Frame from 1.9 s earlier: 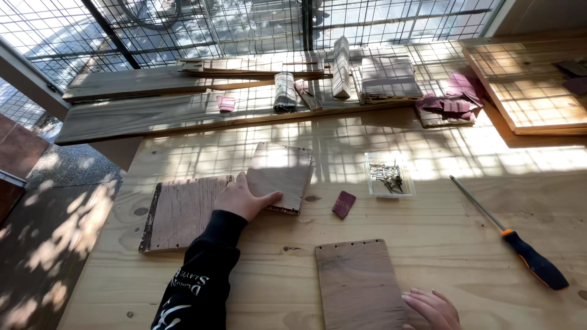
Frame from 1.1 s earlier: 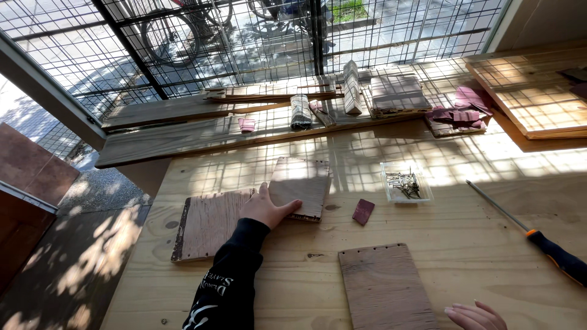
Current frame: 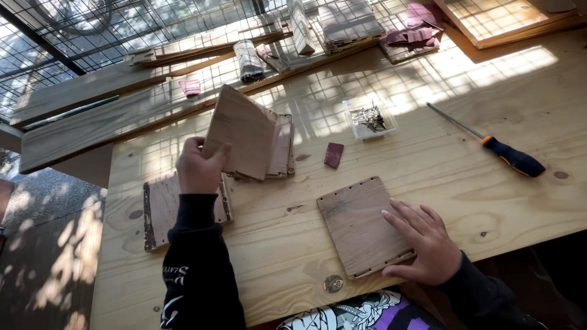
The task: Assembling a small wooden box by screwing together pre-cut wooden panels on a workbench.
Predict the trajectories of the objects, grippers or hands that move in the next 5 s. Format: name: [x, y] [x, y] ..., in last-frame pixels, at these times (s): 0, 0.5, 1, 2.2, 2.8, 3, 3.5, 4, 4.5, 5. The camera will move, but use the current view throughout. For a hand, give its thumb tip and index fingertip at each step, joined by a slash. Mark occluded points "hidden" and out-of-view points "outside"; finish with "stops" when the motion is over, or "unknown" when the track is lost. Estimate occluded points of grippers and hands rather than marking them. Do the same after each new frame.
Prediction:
square plywood panel: [240, 133] [270, 222] [271, 221] [262, 219] [231, 213] [240, 216] [321, 271] [305, 260] [283, 225] [290, 218]
left hand: [231, 149]/[212, 149] [242, 235]/[233, 223] [245, 235]/[229, 204] [241, 235]/[237, 223] [208, 227]/[228, 223] [214, 227]/[235, 220] [281, 247]/[290, 241] [308, 320]/[299, 259] [273, 232]/[268, 226] [280, 227]/[280, 213]
right hand: [382, 275]/[386, 216] [391, 259]/[396, 211] [397, 251]/[404, 208] [408, 245]/[409, 213] [408, 240]/[409, 210] [405, 241]/[406, 213] [359, 262]/[350, 218] [339, 256]/[328, 250] [406, 236]/[407, 200] [371, 266]/[374, 223]

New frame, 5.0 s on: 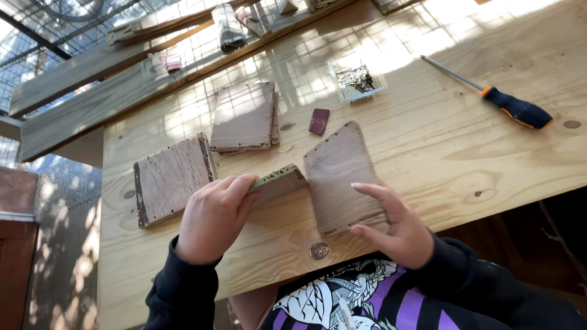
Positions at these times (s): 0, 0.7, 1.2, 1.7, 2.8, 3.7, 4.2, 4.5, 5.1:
square plywood panel: [266, 188] [256, 183] [255, 187] [250, 180] [239, 169] [219, 168] [217, 171] [212, 172] [207, 170]
square plywood panel: [345, 182] [325, 179] [324, 180] [325, 179] [305, 187] [298, 192] [298, 190] [301, 189] [310, 183]
left hand: [256, 197]/[255, 183] [234, 189]/[228, 182] [225, 190]/[224, 185] [245, 184]/[233, 181] [274, 155]/[261, 155] [267, 143]/[285, 120] [268, 146]/[287, 123] [269, 146]/[288, 127] [271, 149]/[288, 126]
right hand: [351, 231]/[354, 188] [330, 239]/[325, 204] [326, 241]/[328, 204] [331, 232]/[333, 199] [313, 236]/[312, 222] [317, 231]/[312, 228] [316, 228]/[311, 225] [313, 232]/[308, 223] [461, 255]/[450, 263]

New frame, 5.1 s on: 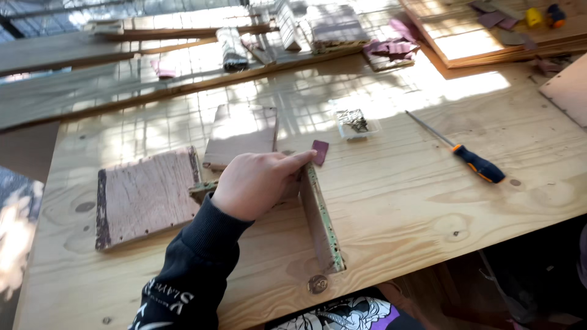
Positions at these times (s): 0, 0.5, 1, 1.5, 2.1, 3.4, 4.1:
square plywood panel: [216, 190] [214, 195] [214, 190] [228, 180] [243, 172] [216, 193] [215, 188]
small metal screw: hidden hidden hidden [329, 154] [326, 159] [317, 169] [313, 168]
right hand: [423, 295]/[413, 302] [391, 158]/[386, 147] [357, 126]/[357, 129] [331, 153]/[329, 151] [332, 161]/[323, 158] [320, 174]/[318, 168] [379, 152]/[383, 135]

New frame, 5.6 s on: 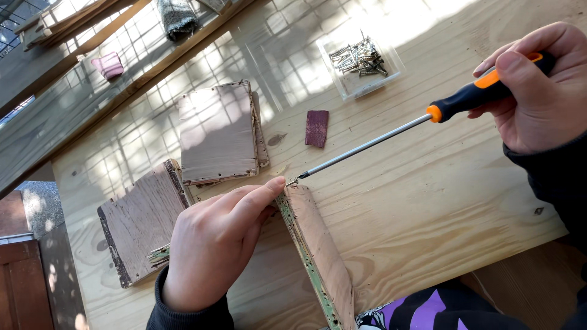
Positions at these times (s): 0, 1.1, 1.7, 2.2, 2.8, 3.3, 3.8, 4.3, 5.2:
square plywood panel: [165, 256] [155, 257] [158, 259] [161, 259] [161, 264] [173, 256] [169, 256] [153, 263] [158, 260]
square plywood panel: [316, 257] [306, 260] [313, 264] [309, 263] [312, 267] [307, 263] [304, 265] [314, 265] [322, 256]
black and orange screwdriver: [433, 114] hidden [426, 112] [440, 107] [408, 123] [373, 115] stops
left hand: [260, 202]/[277, 184] [248, 204]/[270, 183] [249, 205]/[273, 185] [268, 207]/[276, 185] [264, 205]/[274, 185] [249, 207]/[265, 188] [250, 208]/[266, 179] [267, 206]/[272, 179] [268, 202]/[272, 174]

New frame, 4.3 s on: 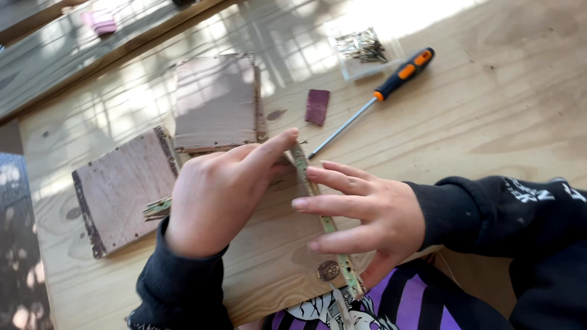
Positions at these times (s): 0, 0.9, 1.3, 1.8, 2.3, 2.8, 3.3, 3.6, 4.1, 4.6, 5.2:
square plywood panel: [165, 208] [175, 201] [173, 203] [168, 206] [164, 207] [175, 197] [188, 184] [193, 178] [189, 180] [189, 182] [185, 187]
square plywood panel: [327, 220] [334, 214] [336, 216] [332, 221] [329, 222] [330, 218] [333, 206] [333, 201] [332, 203] [333, 205] [333, 209]
black and orange screwdriver: [379, 95] [379, 95] [379, 95] [379, 95] [379, 95] [379, 106] [448, 88] [422, 96] [418, 98] [406, 100] [404, 103]
left hand: [281, 165]/[291, 136] [282, 162]/[293, 131] [280, 164]/[293, 132] [275, 160]/[296, 132] [262, 162]/[293, 136] [275, 160]/[295, 136] stops
right hand: [369, 296]/[312, 246] [313, 141]/[307, 139] [307, 143]/[307, 138] [306, 144]/[307, 140] [383, 91]/[374, 63] [429, 90]/[419, 68] [526, 39]/[496, 38] [501, 41]/[480, 48] [493, 47]/[481, 43] [465, 47]/[458, 55] [447, 47]/[450, 70]

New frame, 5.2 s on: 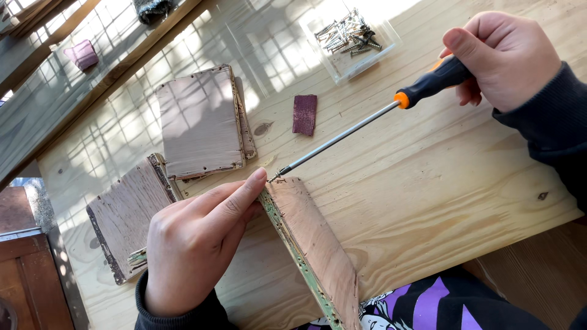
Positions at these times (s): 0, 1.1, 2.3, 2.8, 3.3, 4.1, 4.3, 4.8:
square plywood panel: [312, 252] [302, 261] [302, 266] [306, 267] [312, 261] [311, 262] [310, 262] [302, 262]
black and orange screwdriver: [401, 100] [438, 71] [418, 77] [414, 84] [414, 82] [419, 84] [409, 85] [416, 85]
small metal screw: [273, 179] [288, 171] [261, 187] [265, 185] [272, 183] [266, 184] [274, 180] [267, 184]
left hand: [250, 197]/[261, 175] [225, 196]/[258, 176] [226, 201]/[255, 178] [233, 198]/[257, 177] [256, 198]/[238, 153] [248, 195]/[242, 157] [246, 197]/[242, 158] [243, 197]/[243, 159]
right hand: [446, 28]/[453, 55] [499, 3]/[473, 17] [509, 9]/[482, 9] outside/[479, 33] [506, 22]/[483, 10] [507, 34]/[477, 19] [486, 21]/[468, 34] [502, 27]/[476, 14]

